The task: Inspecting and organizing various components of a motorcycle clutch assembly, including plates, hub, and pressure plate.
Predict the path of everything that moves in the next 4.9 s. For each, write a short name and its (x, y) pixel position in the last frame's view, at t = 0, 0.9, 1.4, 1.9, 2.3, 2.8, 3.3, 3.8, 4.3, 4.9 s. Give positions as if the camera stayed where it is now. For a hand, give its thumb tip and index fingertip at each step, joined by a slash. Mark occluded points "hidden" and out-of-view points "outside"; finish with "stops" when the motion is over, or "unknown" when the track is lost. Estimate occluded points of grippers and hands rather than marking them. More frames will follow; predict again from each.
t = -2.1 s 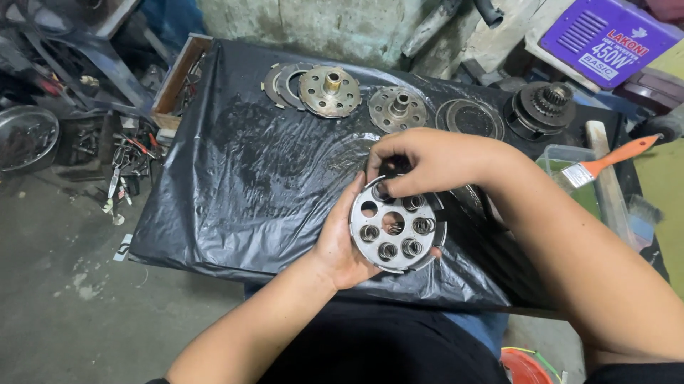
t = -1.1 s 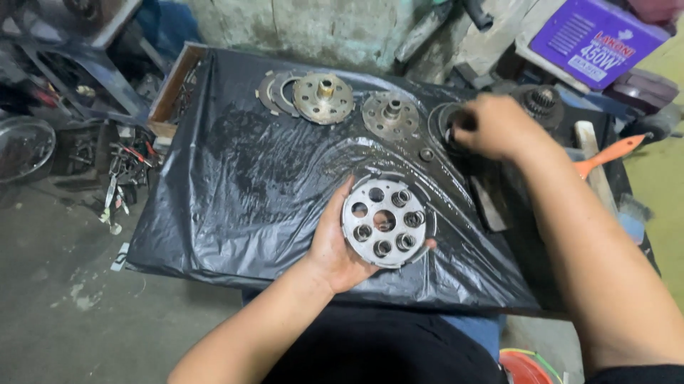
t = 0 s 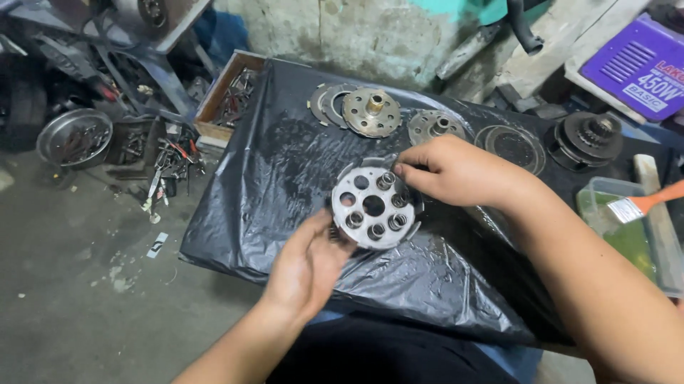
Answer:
silver clutch housing with spring holes: (374, 205) (336, 200) stops
perforated clutch plate with brass hub: (371, 112) (371, 112) (371, 112) (371, 112) (371, 112) (371, 112) (371, 112) (362, 110) (360, 108) (333, 191)
small clutch coil spring: (335, 231) (314, 195) (304, 177) (308, 176) (324, 177) (328, 177) (327, 178) (327, 178) (327, 178) hidden
left hand: (330, 204)/(346, 189) (308, 180)/(325, 166) (311, 186)/(317, 166) (298, 182)/(298, 167) (306, 184)/(307, 171) (315, 196)/(313, 186) (317, 192)/(317, 185) (310, 180)/(311, 173) (305, 178)/(306, 173) (286, 164)/(291, 161)
right hand: (401, 168)/(397, 177) (361, 162)/(352, 162) (346, 178)/(344, 171) (333, 194)/(323, 176) (340, 183)/(331, 167) (342, 185)/(330, 172) (343, 163)/(338, 148) (354, 139)/(355, 73) (354, 137)/(355, 75) (337, 231)/(305, 160)

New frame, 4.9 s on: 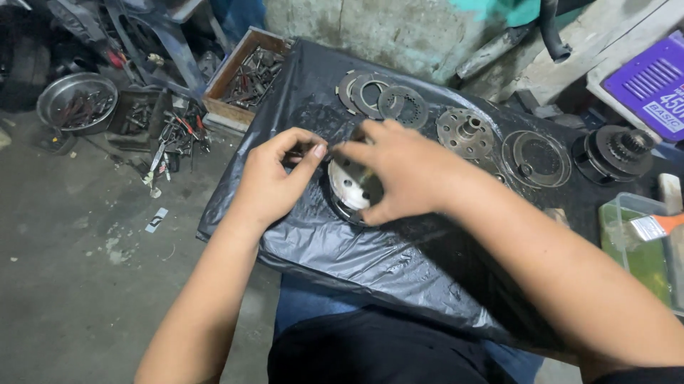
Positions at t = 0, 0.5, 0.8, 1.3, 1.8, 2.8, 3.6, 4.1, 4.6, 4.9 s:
silver clutch housing with spring holes: (346, 210) (346, 210) (346, 210) (346, 210) (346, 210) (379, 218) stops
perforated clutch plate with brass hub: (357, 181) (359, 185) (358, 188) (370, 188) (372, 192) (382, 193) stops
left hand: (321, 149)/(325, 146) (323, 152)/(327, 150) (325, 155)/(329, 151) (331, 183)/(334, 170) (334, 175)/(338, 166) (373, 235)/(363, 152) (372, 236)/(373, 154) (370, 240)/(377, 163) (371, 237)/(377, 163) (370, 234)/(379, 161)
right hand: (365, 223)/(337, 147) (368, 227)/(337, 159) (364, 229)/(339, 161) (375, 187)/(360, 170) (374, 195)/(365, 174) (423, 173)/(399, 146) (413, 168)/(388, 131) (409, 165)/(387, 131) (424, 169)/(401, 143) (413, 211)/(411, 178)

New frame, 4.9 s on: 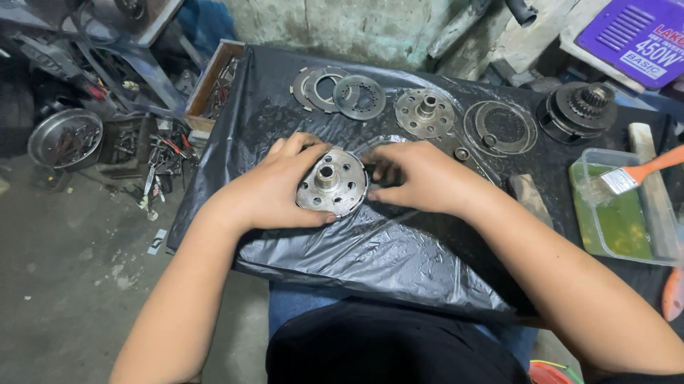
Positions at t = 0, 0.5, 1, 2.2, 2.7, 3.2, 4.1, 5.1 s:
silver clutch housing with spring holes: (337, 208) (328, 206) (301, 184) (282, 181) stops
perforated clutch plate with brass hub: (331, 183) (323, 182) (296, 162) (282, 155) stops
riveted clutch assembly with gear: (582, 108) (582, 108) (582, 108) (589, 100) (585, 98) (606, 73) (477, 171) (458, 180)
left hand: (329, 225)/(332, 151) (319, 229)/(318, 153) (290, 206)/(291, 130) (472, 155)/(480, 138) (503, 148)/(504, 129) (498, 137)/(498, 101) (453, 235)/(487, 115) (471, 191)/(476, 153)
right hand: (372, 196)/(368, 164) (347, 214)/(360, 174) (324, 192)/(332, 146) (574, 118)/(596, 79) (562, 121)/(593, 84) (630, 53)/(617, 60) (512, 125)/(451, 135) (509, 134)/(434, 139)

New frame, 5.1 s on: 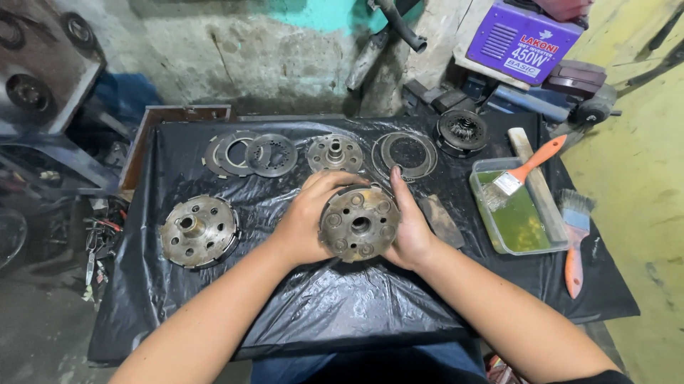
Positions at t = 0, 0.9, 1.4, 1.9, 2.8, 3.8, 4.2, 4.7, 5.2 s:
riveted clutch assembly with gear: (360, 223) (308, 168) (318, 180) (343, 207) (352, 213) (346, 209) (350, 212) (348, 213) (345, 209)
gray sanding block: (441, 221) (441, 221) (434, 216) (429, 212) (386, 212) (364, 250) (366, 246) (361, 255) (372, 237)
left hand: (370, 233)/(365, 198) (300, 171)/(303, 164) (318, 157)/(330, 162) (365, 217)/(353, 185) (369, 222)/(357, 188) (370, 225)/(359, 191) stops
right hand: (395, 171)/(340, 184) (386, 192)/(346, 206) (378, 199)/(382, 193) (421, 226)/(436, 195) (390, 222)/(388, 206) (365, 262)/(363, 248) (366, 262)/(364, 247) (363, 265)/(358, 254) (372, 250)/(365, 236)

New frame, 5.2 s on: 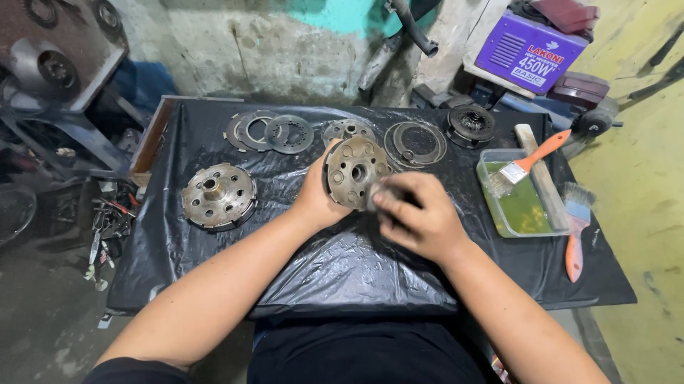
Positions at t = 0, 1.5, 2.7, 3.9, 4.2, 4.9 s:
riveted clutch assembly with gear: (357, 173) (362, 177) (372, 194) (370, 193) (369, 188) (369, 194)
gray sanding block: (383, 195) (397, 170) (381, 198) (397, 173) (373, 204) (389, 185)
left hand: (380, 191)/(371, 159) (380, 197)/(371, 163) (377, 204)/(374, 172) (378, 199)/(375, 170) (379, 206)/(371, 168) (378, 198)/(376, 167)
right hand: (380, 213)/(375, 197) (393, 184)/(399, 167) (376, 215)/(374, 203) (390, 190)/(395, 168) (370, 220)/(368, 209) (383, 202)/(387, 184)

